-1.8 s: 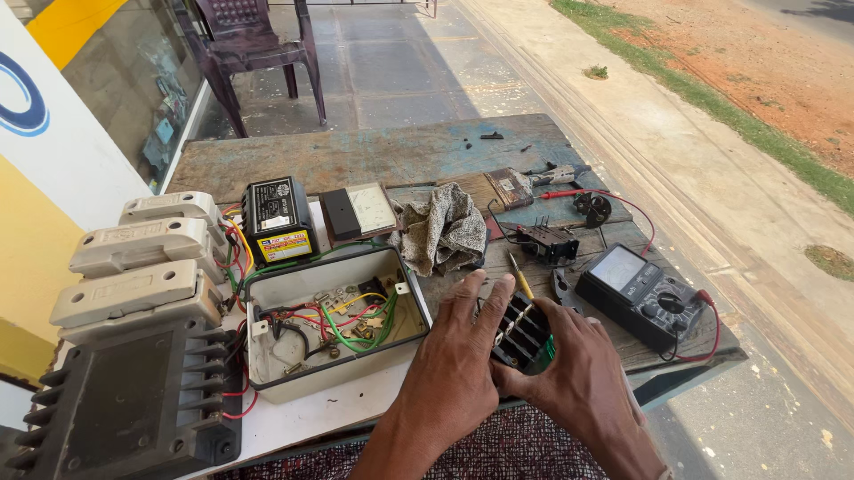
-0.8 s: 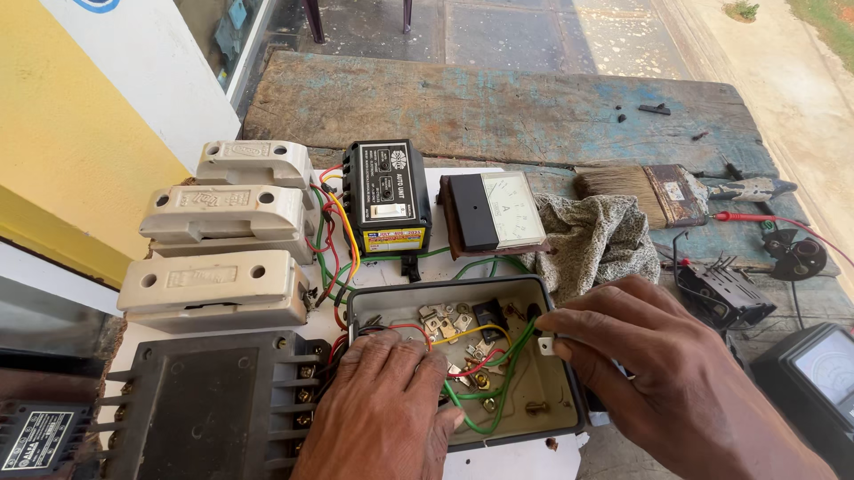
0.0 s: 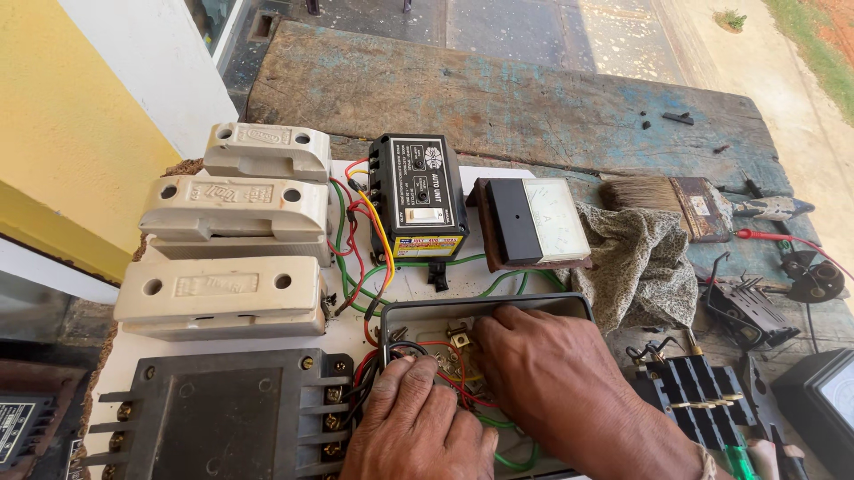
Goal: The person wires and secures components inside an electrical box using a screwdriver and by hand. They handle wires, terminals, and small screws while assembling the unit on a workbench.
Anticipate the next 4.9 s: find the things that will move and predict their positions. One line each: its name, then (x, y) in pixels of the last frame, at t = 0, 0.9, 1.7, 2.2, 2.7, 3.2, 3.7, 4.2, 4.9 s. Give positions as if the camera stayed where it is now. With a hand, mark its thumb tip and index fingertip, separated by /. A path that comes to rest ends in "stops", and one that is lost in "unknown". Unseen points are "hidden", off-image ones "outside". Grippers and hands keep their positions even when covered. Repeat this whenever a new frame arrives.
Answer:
black contactor terminal block: (694, 397) (694, 397) (694, 397) (694, 397) (694, 397) (753, 386) (768, 408) (763, 420) (765, 407)
small metal contact plate: hidden (570, 371) (699, 363) (741, 397) (725, 395) (827, 408) (761, 399) (756, 390) (742, 369)
left hand: (485, 437)/(456, 424) (581, 395)/(573, 358) (781, 358)/(786, 313) (780, 408)/(779, 391) (723, 338)/(752, 256) (767, 457)/(735, 327) (788, 470)/(749, 336) outside/(761, 349) (766, 466)/(747, 332)
right hand: (479, 362)/(493, 353) (605, 369)/(579, 363) (761, 389)/(731, 375) (770, 425)/(745, 376) (772, 417)/(749, 388) (853, 424)/(827, 405) (809, 416)/(784, 399) (798, 389)/(779, 362) (788, 375)/(766, 347)

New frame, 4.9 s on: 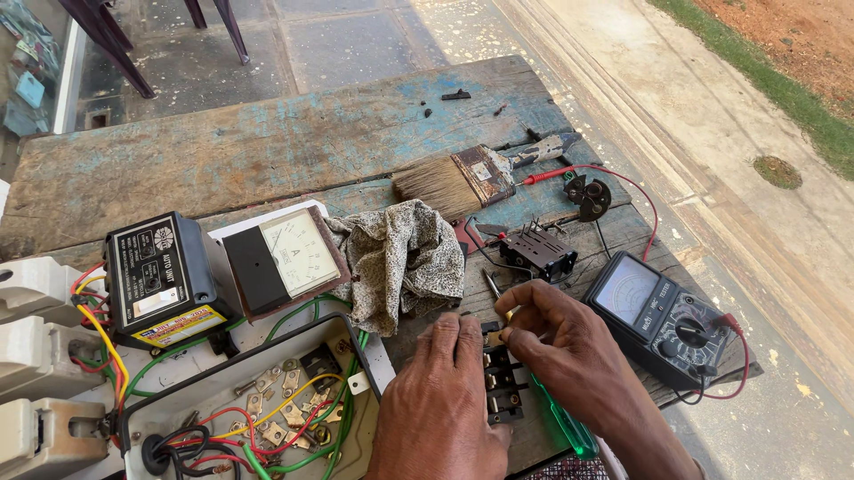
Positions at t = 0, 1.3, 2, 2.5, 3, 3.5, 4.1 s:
black contactor terminal block: (496, 376) (452, 363) stops
small metal contact plate: (494, 339) (473, 338) stops
left hand: (507, 433)/(469, 310) outside outside/(199, 464) outside/(180, 445) outside/(211, 471) outside/(207, 473) outside/(195, 449)
right hand: (513, 336)/(500, 313) (260, 451)/(252, 424) (253, 416)/(234, 392) outside/(244, 464) (258, 479)/(236, 458) outside/(247, 471) (261, 462)/(262, 438)

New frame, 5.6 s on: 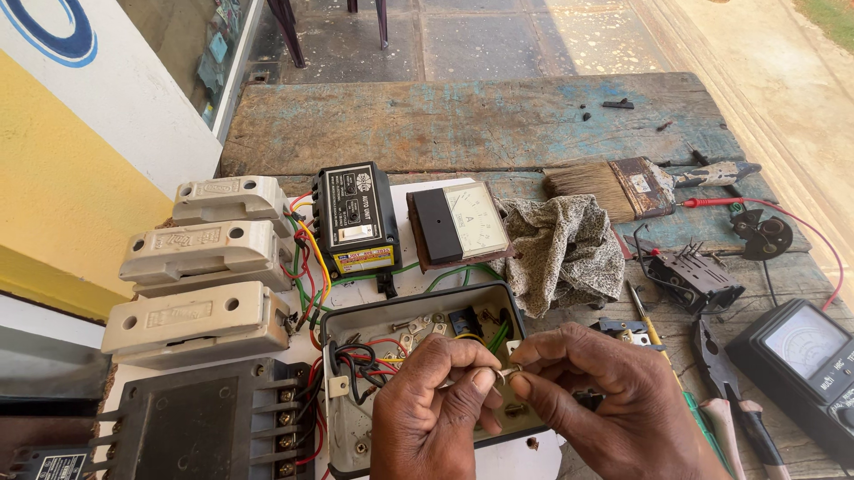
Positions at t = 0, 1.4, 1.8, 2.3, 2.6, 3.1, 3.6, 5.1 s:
black contactor terminal block: (619, 341) (619, 341) (619, 341) (651, 355) (653, 357) (638, 367) (640, 369) (646, 365)
small brass screw with washer: (506, 375) (529, 384) (555, 385) (701, 346) (685, 309) (660, 316) stops
left hand: (482, 369)/(491, 367) (512, 379)/(520, 358) (538, 387)/(544, 361) (660, 374)/(675, 315) (667, 334)/(664, 275) (650, 349)/(635, 300) (648, 352)/(641, 298) (655, 357)/(642, 297)
right hand: (523, 388)/(519, 365) (553, 386)/(527, 384) (577, 386)/(548, 378) (740, 352)/(706, 343) (712, 309)/(697, 313) (677, 311)/(684, 326) (663, 315)/(669, 332) (664, 300)/(676, 322)

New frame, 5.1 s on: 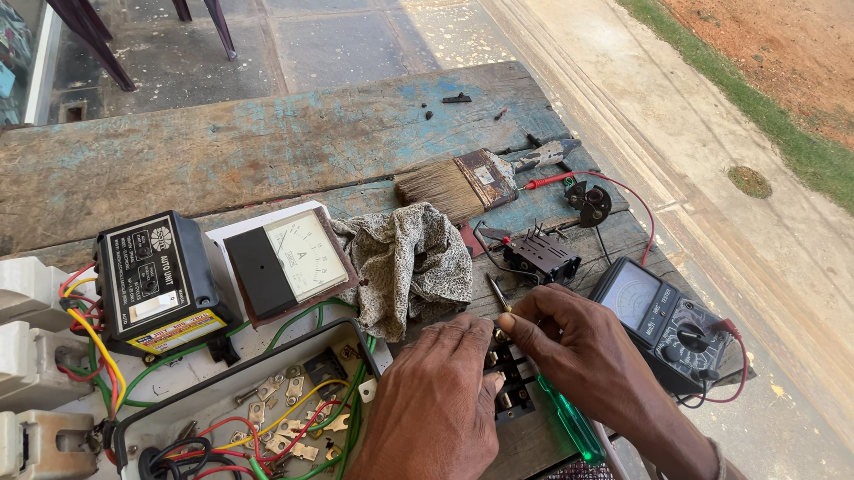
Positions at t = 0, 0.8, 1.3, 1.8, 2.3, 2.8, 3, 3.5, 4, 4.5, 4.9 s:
black contactor terminal block: (507, 377) (509, 381) (509, 384) (508, 382) (508, 382) (507, 385) (508, 385) (509, 387) (511, 389) (511, 393) (508, 398)
right hand: (500, 320)/(518, 336) (498, 331)/(531, 349) (505, 328)/(530, 343) (492, 332)/(506, 334) (506, 332)/(517, 333) (499, 332)/(518, 334) (498, 333)/(509, 332) (501, 335)/(520, 338) (502, 334)/(521, 340) (508, 349)/(524, 343) (504, 343)/(518, 337)

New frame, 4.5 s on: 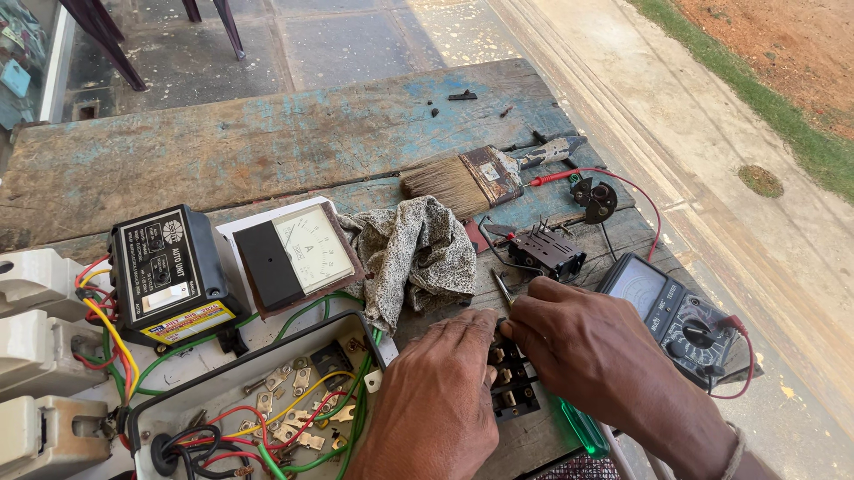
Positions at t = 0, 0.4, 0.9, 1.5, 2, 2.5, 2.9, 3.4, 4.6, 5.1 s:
black contactor terminal block: (510, 376) (509, 378) (509, 378) (496, 368) (486, 360) stops
small metal contact plate: hidden hidden hidden hidden hidden hidden (180, 479) (166, 475) (106, 465) (105, 466)
left hand: (487, 373)/(483, 314) (488, 378)/(484, 316) (470, 382)/(477, 328) outside/(211, 450) outside outside outside/(178, 443) (165, 479)/(159, 476) (105, 478)/(103, 461) (106, 478)/(107, 462)
right hand: (508, 336)/(525, 332) (504, 330)/(518, 325) (503, 336)/(526, 340) (328, 420)/(322, 389) (247, 447)/(259, 433) (225, 460)/(246, 440) (193, 469)/(197, 454) (246, 416)/(237, 395) (225, 434)/(212, 417) (216, 428)/(232, 414)

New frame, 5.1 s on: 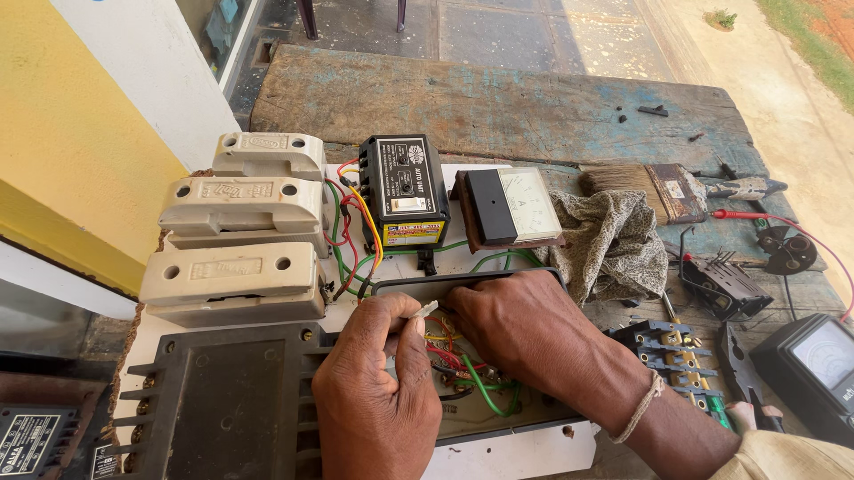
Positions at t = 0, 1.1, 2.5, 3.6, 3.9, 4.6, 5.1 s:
black contactor terminal block: (664, 357) (664, 357) (664, 357) (719, 355) (726, 331) (674, 341) (674, 341)
small metal contact plate: (426, 309) (442, 313) (752, 401) (726, 344) hidden hidden hidden
left hand: (416, 320)/(416, 309) (425, 319)/(426, 311) (735, 404)/(724, 397) (730, 411)/(701, 309) (755, 409)/(746, 332) (419, 364)/(435, 329) (447, 349)/(426, 311)
right hand: (456, 321)/(466, 314) (487, 323)/(497, 317) (775, 400)/(748, 396) (747, 342)/(750, 356) (740, 344)/(751, 349) (474, 318)/(485, 309) (459, 311)/(457, 302)

